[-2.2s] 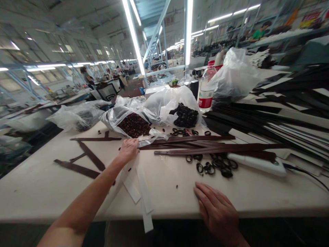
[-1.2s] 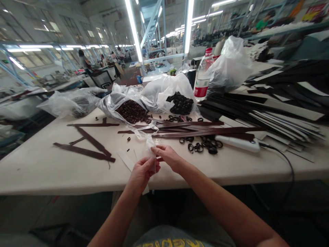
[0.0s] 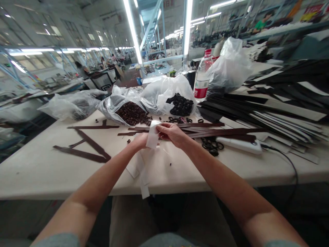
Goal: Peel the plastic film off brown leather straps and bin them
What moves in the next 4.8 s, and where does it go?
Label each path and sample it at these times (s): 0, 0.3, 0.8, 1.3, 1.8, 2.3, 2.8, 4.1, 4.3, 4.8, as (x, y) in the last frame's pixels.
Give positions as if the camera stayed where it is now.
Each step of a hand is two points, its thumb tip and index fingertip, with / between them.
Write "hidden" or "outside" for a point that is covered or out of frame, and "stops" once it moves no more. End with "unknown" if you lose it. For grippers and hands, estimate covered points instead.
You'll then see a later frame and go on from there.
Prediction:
translucent plastic sleeve: (153, 134) (155, 132) (130, 148) (103, 164) (70, 184) (86, 189) (88, 198) (69, 197) (68, 197) (91, 203)
long brown leather strap: hidden hidden (187, 137) (194, 131) (164, 173) (143, 189) (141, 191) (111, 209) (115, 217) (119, 212)
left hand: (155, 133)/(151, 136) (153, 143)/(154, 144) unknown
right hand: (153, 125)/(156, 129) (154, 131)/(157, 137) (182, 141)/(180, 138) (188, 129)/(189, 130) (171, 178)/(172, 176) (154, 196)/(152, 194) (153, 195)/(149, 193) (130, 221)/(121, 204) (128, 226)/(128, 228) (129, 217)/(139, 226)

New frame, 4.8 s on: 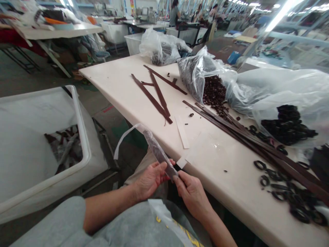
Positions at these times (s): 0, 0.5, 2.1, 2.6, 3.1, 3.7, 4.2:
translucent plastic sleeve: (150, 139) (153, 153) (201, 192) (219, 201) (239, 212) (228, 221) hidden
long brown leather strap: (166, 163) (161, 162) (199, 178) (217, 186) (237, 195) (225, 206) (229, 212)
left hand: (165, 160)/(167, 160) (153, 149)/(158, 151) unknown
right hand: (173, 175)/(175, 187) (172, 176)/(176, 187) (207, 219)/(209, 228) unknown

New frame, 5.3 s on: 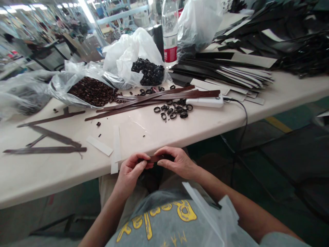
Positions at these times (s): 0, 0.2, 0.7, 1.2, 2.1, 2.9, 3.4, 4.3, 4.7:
long brown leather strap: (154, 159) (157, 158) (156, 157) (158, 158) (161, 149) (140, 147) (145, 151) (142, 157) (141, 160)
small brown leather loop: (99, 124) (99, 124) (99, 124) (99, 124) (97, 123) (130, 143) (140, 150) (127, 151) (129, 153)
left hand: (146, 160)/(147, 160) (153, 162)/(153, 159) (153, 156)/(153, 155) (157, 161)/(158, 159) (102, 123)/(100, 122) (127, 143)/(129, 141) (138, 152)/(137, 148) (124, 153)/(125, 150) (126, 154)/(127, 151)
right hand: (158, 163)/(155, 157) (154, 163)/(152, 157) (155, 158)/(156, 159) (160, 158)/(161, 163) (164, 154)/(161, 149) (141, 148)/(141, 153) (143, 153)/(144, 155) (148, 166)/(151, 160) (148, 169)/(153, 169)

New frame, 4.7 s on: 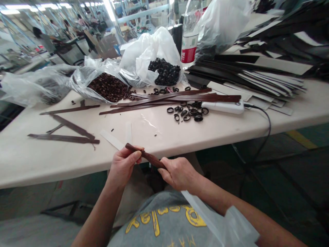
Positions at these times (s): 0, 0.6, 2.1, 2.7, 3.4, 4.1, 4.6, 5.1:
translucent plastic sleeve: hidden hidden (177, 161) (156, 171) hidden hidden hidden hidden
long brown leather strap: (153, 160) (149, 159) (198, 153) (145, 171) (154, 165) (154, 165) (155, 158) (166, 151)
small brown leather loop: (143, 152) (159, 166) hidden hidden hidden hidden hidden hidden
left hand: (141, 152)/(140, 149) (158, 169)/(158, 163) (144, 185)/(149, 178) (138, 174)/(144, 164) (144, 159)/(147, 149) (151, 161)/(151, 165) (150, 161)/(151, 163) (152, 149)/(154, 156)
right hand: (159, 170)/(162, 169) (157, 171)/(156, 173) (195, 157)/(188, 168) (161, 173)/(163, 175) (168, 169)/(164, 162) unknown

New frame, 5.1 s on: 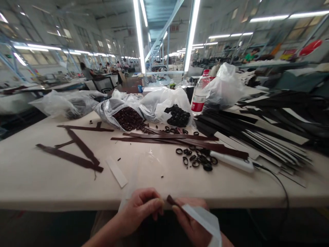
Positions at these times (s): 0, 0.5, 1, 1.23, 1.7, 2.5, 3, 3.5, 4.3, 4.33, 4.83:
long brown leather strap: (174, 204) (204, 181) (203, 181) (203, 180) (196, 183) (165, 193) (165, 197) (166, 199) (156, 200) (156, 199) (155, 204)
small brown leather loop: hidden hidden (166, 130) (165, 127) (153, 164) (159, 190) (164, 195) (161, 194) (157, 200) (160, 203) (147, 194)
left hand: (162, 198)/(161, 207) (163, 132)/(164, 131) (166, 132)/(167, 130) (168, 127)/(166, 125) (153, 164)/(153, 158) (158, 188)/(159, 182) (164, 195)/(163, 180) (161, 192)/(158, 175) (158, 200)/(156, 191) (159, 203)/(157, 193) (148, 192)/(146, 189)
right hand: (178, 207)/(180, 216) (203, 183)/(203, 191) (202, 181)/(203, 191) (203, 181)/(203, 191) (195, 183)/(198, 196) (166, 197)/(168, 203) (166, 200)/(167, 203) (165, 205)/(170, 207) (160, 211)/(163, 215) (160, 211)/(161, 216) (164, 218)/(166, 225)

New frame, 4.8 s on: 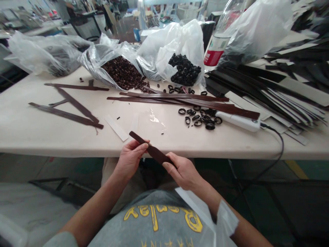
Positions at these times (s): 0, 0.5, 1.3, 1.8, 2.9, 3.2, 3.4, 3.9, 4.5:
translucent plastic sleeve: hidden hidden hidden hidden (149, 157) (143, 153) (142, 150) (144, 146) (144, 150)
long brown leather strap: (156, 153) (159, 158) (152, 164) (149, 164) (135, 146) (128, 141) (129, 141) (137, 143) (128, 135)
small brown leather loop: (148, 145) (153, 152) (155, 166) (155, 168) (132, 144) (125, 138) (113, 130) (116, 130) (120, 130)
left hand: (149, 144)/(146, 141) (152, 151)/(153, 148) (152, 167)/(154, 157) (152, 168)/(156, 163) (137, 151)/(143, 149) (131, 143)/(136, 143) (121, 134)/(124, 135) (124, 132)/(125, 133) (130, 138)/(131, 137)
right hand: (164, 163)/(165, 168) (168, 161)/(173, 173) (159, 172)/(164, 181) unknown

